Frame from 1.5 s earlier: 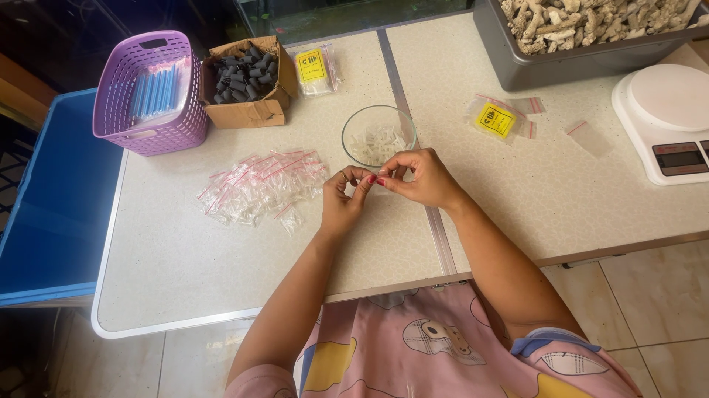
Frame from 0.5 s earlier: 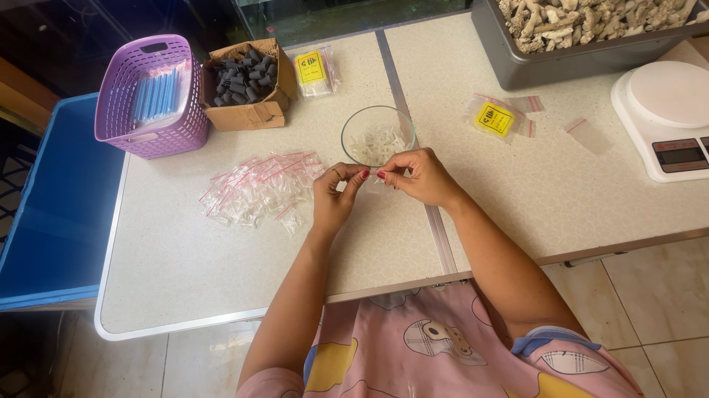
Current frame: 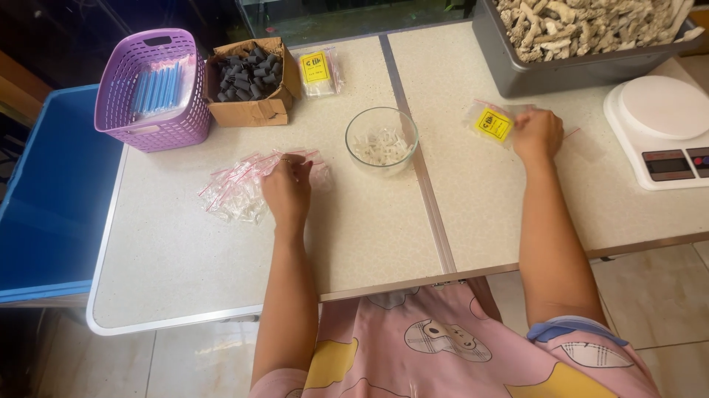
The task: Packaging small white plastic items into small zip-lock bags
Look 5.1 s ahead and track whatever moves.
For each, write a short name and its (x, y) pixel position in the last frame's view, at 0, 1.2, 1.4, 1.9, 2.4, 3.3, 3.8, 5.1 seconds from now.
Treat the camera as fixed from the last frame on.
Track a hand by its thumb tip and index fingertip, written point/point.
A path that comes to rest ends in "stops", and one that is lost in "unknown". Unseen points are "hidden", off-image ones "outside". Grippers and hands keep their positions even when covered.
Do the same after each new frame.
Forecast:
small clear zip-lock bag: hidden (464, 120) (391, 186) (389, 200) (391, 197) (392, 200) (391, 197) (393, 189)
left hand: (310, 164)/(301, 163) (349, 163)/(345, 160) (397, 198)/(385, 166) (401, 199)/(396, 197) (402, 199)/(398, 196) (401, 196)/(393, 194) stops
right hand: (520, 124)/(513, 124) (475, 113)/(474, 107) (399, 182)/(397, 180) (389, 189)/(391, 187) (393, 185)/(393, 183) (389, 191)/(392, 189) (388, 201)/(390, 188) (394, 191)/(397, 190)

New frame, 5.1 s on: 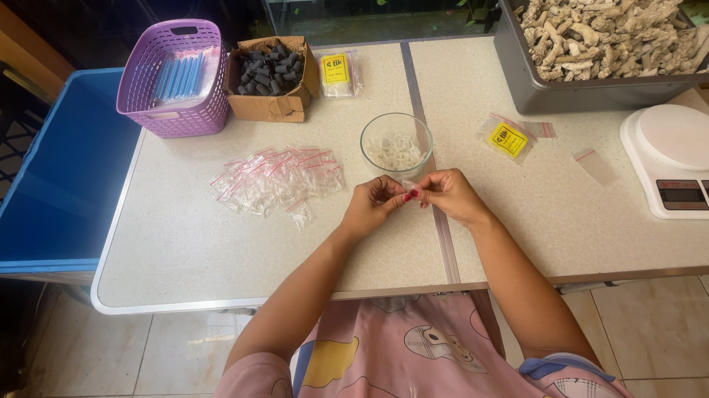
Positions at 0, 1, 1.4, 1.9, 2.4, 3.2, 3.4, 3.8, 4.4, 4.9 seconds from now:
small clear zip-lock bag: (410, 191) (408, 204) (402, 210) (403, 208) (403, 216) (404, 190) (406, 190) (406, 192) (408, 198) (404, 198)
left hand: (413, 198)/(407, 194) (413, 200)/(410, 192) (408, 198)/(407, 193) (415, 198)/(412, 191) (412, 208)/(397, 204) (407, 195)/(403, 169) (412, 198)/(406, 180) (404, 185)/(406, 180) (406, 203)/(406, 188) (411, 210)/(407, 196)
right hand: (409, 193)/(412, 193) (402, 212)/(409, 210) (398, 215)/(400, 211) (398, 213)/(404, 210) (396, 221)/(401, 221) (401, 203)/(407, 197) (402, 200)/(409, 194) (408, 188)/(409, 183) (412, 202)/(412, 195) (413, 195)/(413, 195)

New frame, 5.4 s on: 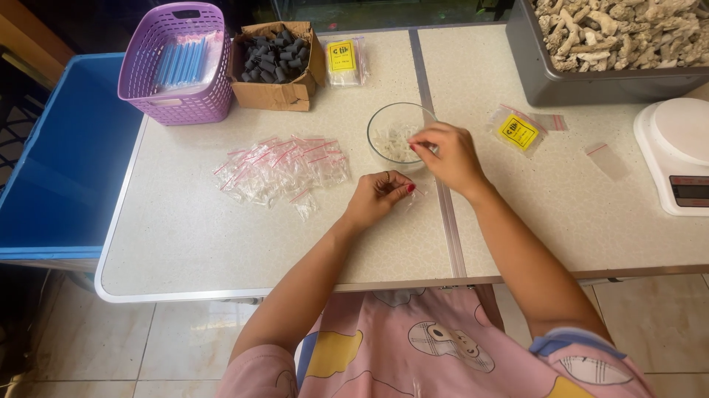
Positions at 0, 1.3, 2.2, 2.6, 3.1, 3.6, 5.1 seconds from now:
small clear zip-lock bag: (415, 195) (403, 190) (403, 180) stops
small white plastic piece: hidden (399, 131) (410, 170) (407, 174) hidden hidden (406, 188)
left hand: (414, 190)/(415, 188) (409, 178)/(407, 176) (409, 184)/(396, 170) (411, 186)/(399, 169) (405, 178)/(397, 166) (402, 172)/(400, 168) (400, 170)/(397, 172)
right hand: (413, 146)/(409, 142) (409, 132)/(398, 125) (412, 171)/(415, 162) (411, 176)/(414, 169) (407, 177)/(405, 175) (411, 169)/(413, 171) (411, 175)/(412, 172)

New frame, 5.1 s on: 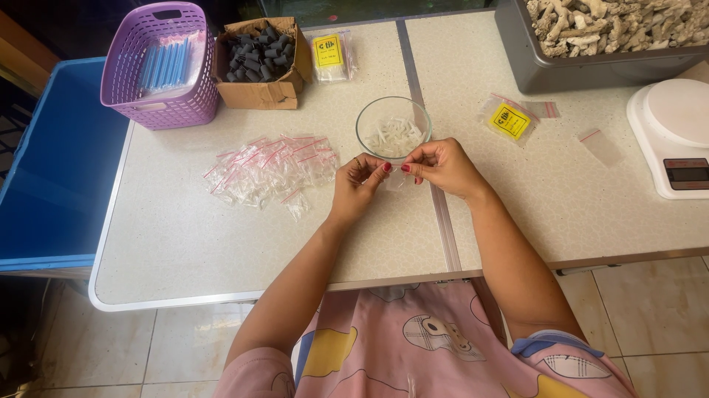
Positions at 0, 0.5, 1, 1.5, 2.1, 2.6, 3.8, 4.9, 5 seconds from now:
left hand: (390, 165)/(387, 167) (392, 166)/(389, 169) (395, 170)/(392, 170) (395, 171)/(392, 172) (389, 165)/(390, 172) (399, 180)/(393, 171) (288, 154)/(269, 145) (322, 170)/(286, 140) (324, 165)/(289, 145)
right hand: (402, 170)/(403, 166) (404, 171)/(406, 170) (403, 175)/(403, 172) (397, 176)/(400, 176) (392, 176)/(395, 176) (399, 162)/(401, 157) (423, 137)/(420, 132) (530, 107)/(525, 103) (549, 103)/(555, 104)

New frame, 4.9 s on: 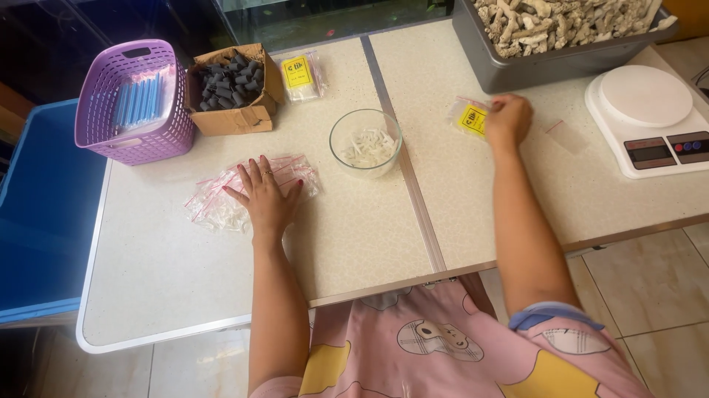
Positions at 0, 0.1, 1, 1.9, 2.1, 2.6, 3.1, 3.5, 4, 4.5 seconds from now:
small clear zip-lock bag: hidden hidden (491, 102) (371, 193) (371, 192) (372, 187) (370, 183) (372, 188) (370, 183) (375, 190)
left hand: (301, 186)/(262, 160) (303, 181)/(266, 165) (313, 160)/(308, 149) (384, 198)/(380, 186) (383, 198)/(379, 195) (378, 189)/(376, 191) (381, 190)/(380, 184) (379, 189)/(373, 188) (381, 189)/(378, 175) (374, 184)/(375, 187)
right hand: (494, 104)/(490, 101) (512, 98)/(518, 98) (489, 99)/(488, 86) (370, 189)/(375, 182) (369, 192)/(375, 185) (375, 180)/(373, 179) (378, 182)/(379, 180) (373, 185)/(373, 185) (377, 184)/(380, 183) (377, 182)/(379, 182)

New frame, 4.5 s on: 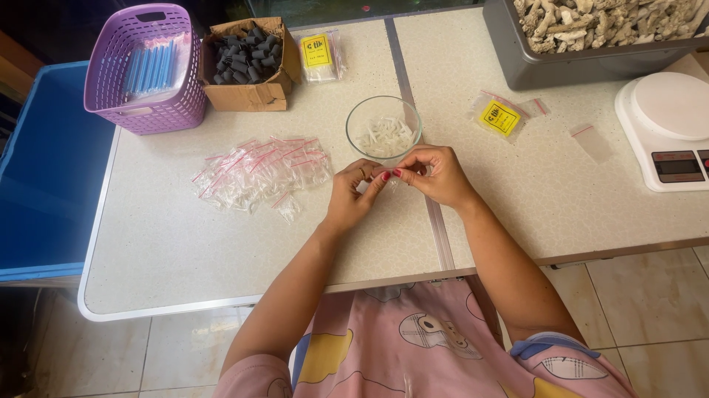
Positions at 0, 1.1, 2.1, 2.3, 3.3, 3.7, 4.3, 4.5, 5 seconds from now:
left hand: (391, 175)/(391, 178) (389, 174)/(393, 167) (393, 185)/(369, 173) (390, 180)/(370, 169) (377, 165)/(385, 147) (390, 176)/(381, 168) (388, 173)/(384, 173) (388, 173)/(386, 171) (381, 167)/(380, 164)
right hand: (393, 172)/(396, 172) (393, 177)/(394, 178) (390, 172)/(391, 175) (384, 187)/(383, 184) (376, 189)/(380, 191) (386, 172)/(393, 175) (392, 162)/(389, 164) (392, 165)/(393, 162) (382, 180)/(384, 170)

